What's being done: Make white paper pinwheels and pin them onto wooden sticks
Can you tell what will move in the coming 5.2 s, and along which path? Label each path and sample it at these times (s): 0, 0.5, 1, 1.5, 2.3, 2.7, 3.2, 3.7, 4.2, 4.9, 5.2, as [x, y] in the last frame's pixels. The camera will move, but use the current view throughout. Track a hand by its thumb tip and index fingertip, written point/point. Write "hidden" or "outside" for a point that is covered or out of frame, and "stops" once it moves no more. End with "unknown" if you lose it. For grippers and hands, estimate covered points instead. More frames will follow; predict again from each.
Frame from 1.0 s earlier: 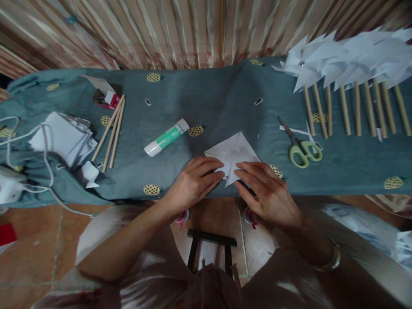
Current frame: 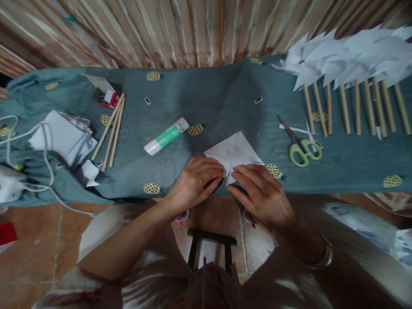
white paper square folded into a pinwheel: [233, 159] [233, 163] [233, 164] [233, 162] [233, 162] [233, 162] [233, 163] [233, 162] [232, 164] [217, 156] [217, 157]
left hand: [222, 180]/[227, 177] [222, 183]/[226, 182] [224, 190]/[224, 190] [226, 189]/[237, 181] [227, 189]/[234, 179] [227, 188]/[234, 179] [227, 189]/[235, 180] [232, 197]/[233, 181] [226, 190]/[232, 186] [224, 181]/[226, 174] [226, 178]/[226, 177]
right hand: [231, 186]/[231, 176] [230, 192]/[228, 178] [238, 186]/[229, 186] [238, 174]/[236, 176] [237, 171]/[236, 173] [237, 172]/[236, 173] [237, 173]/[232, 169] [240, 177]/[227, 169] [254, 167]/[248, 148] [249, 173]/[238, 162] [248, 173]/[238, 163]

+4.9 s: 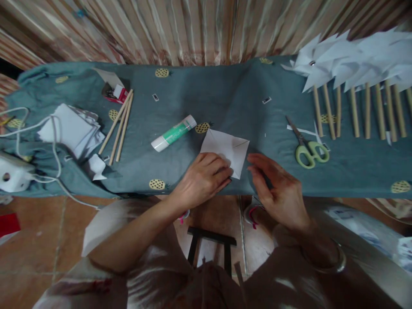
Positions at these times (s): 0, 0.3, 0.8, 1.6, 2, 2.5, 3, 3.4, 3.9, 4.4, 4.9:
white paper square folded into a pinwheel: [223, 154] [223, 155] [230, 162] [231, 163] [231, 163] [232, 162] [232, 163] [231, 163] [232, 163] [230, 163] [227, 159]
left hand: [230, 180]/[232, 173] [232, 177]/[231, 175] [230, 185]/[231, 184] [230, 194]/[236, 186] [230, 194]/[238, 186] [230, 194]/[238, 187] [230, 193]/[238, 186] [232, 192]/[238, 187] [238, 197]/[239, 185] [222, 184]/[229, 182] [219, 181]/[226, 180]
right hand: [255, 172]/[245, 161] [254, 172]/[245, 162] [248, 181]/[238, 176] [241, 176]/[240, 174] [241, 175]/[237, 174] [240, 174]/[237, 173] [240, 173]/[237, 172] [243, 177]/[228, 170] [242, 177]/[228, 167] [258, 163]/[250, 151] [243, 175]/[228, 165]

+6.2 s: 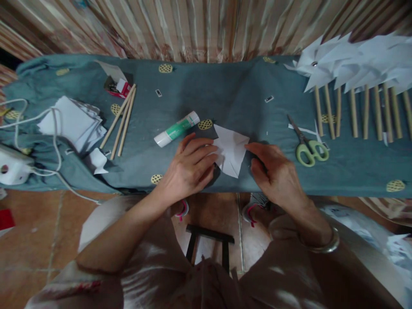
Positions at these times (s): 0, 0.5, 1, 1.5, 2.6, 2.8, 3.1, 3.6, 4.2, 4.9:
white paper square folded into a pinwheel: [226, 151] [226, 153] [226, 154] [228, 160] stops
left hand: [214, 170]/[221, 162] [231, 176]/[235, 172] [229, 175]/[232, 174] [228, 190]/[231, 185] [229, 194]/[231, 187] [232, 194]/[232, 187] [231, 193]/[232, 186] [232, 192]/[231, 186] [233, 191]/[234, 180] [233, 190]/[232, 177]
right hand: [253, 161]/[240, 148] [248, 170]/[235, 157] [241, 175]/[236, 165] [238, 176]/[233, 179] [236, 165]/[235, 170] [236, 164]/[235, 169] [235, 165]/[235, 168] [236, 165]/[233, 169] [239, 168]/[232, 168] [237, 170]/[225, 162]

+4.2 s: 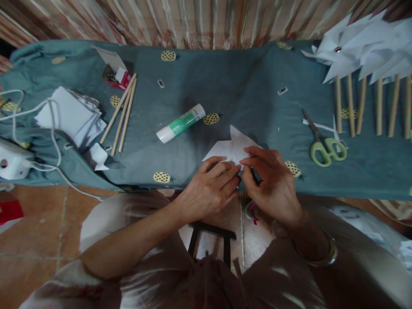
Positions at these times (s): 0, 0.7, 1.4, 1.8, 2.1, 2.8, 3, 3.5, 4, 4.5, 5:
white paper square folded into a pinwheel: [233, 159] [233, 158] [235, 156] [236, 154] [240, 159] [248, 169] [245, 164] [241, 161] [236, 161] stops
left hand: [240, 191]/[241, 179] [240, 190]/[239, 176] [238, 186]/[241, 174] [242, 193]/[243, 172] [241, 185]/[244, 170] [252, 185]/[258, 184] [248, 179]/[254, 180] [237, 183]/[243, 180] [236, 188]/[238, 184] stops
right hand: [247, 166]/[240, 166] [245, 169]/[232, 160] [249, 165]/[236, 150] [252, 144]/[253, 129] [264, 154]/[262, 143] [274, 176]/[266, 163] [273, 178]/[259, 169] [260, 183]/[254, 180] [254, 173]/[247, 171] [251, 167]/[247, 163] [249, 170]/[243, 173]

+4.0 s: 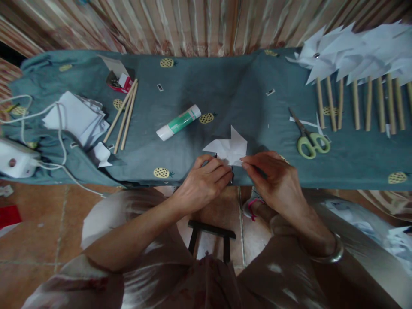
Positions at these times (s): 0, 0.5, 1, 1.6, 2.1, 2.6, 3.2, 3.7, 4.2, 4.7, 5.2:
left hand: [230, 180]/[232, 176] [229, 179]/[235, 173] [229, 180]/[234, 174] [228, 179]/[234, 173] [229, 179]/[235, 172] [231, 179]/[235, 171] [229, 179]/[233, 175] [213, 158]/[220, 153] [211, 150]/[215, 147] [226, 168]/[229, 163] [229, 173]/[233, 166]
right hand: [245, 165]/[240, 164] [243, 161]/[239, 157] [241, 162]/[236, 166] [239, 163]/[234, 168] [239, 164]/[235, 169] [240, 164]/[229, 159] [235, 165]/[223, 155] [239, 166]/[225, 153] [248, 158]/[246, 142] [238, 157]/[238, 161] [237, 156]/[239, 161]

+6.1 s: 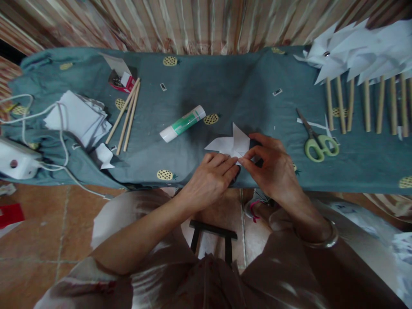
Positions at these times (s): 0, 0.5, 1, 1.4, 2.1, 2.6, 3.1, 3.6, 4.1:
left hand: [234, 175]/[238, 168] [235, 176]/[237, 170] [234, 176]/[238, 169] [235, 176]/[237, 169] [235, 175]/[236, 170] [235, 175]/[237, 169] [235, 176]/[236, 169] [235, 177]/[237, 172] [211, 157]/[215, 152]
right hand: [241, 158]/[245, 163] [244, 151]/[247, 141] [245, 159]/[250, 163] [246, 158]/[248, 161] [246, 160]/[248, 162] [246, 159]/[248, 163] [246, 158]/[240, 157] [242, 164]/[228, 158] [240, 167]/[228, 158]

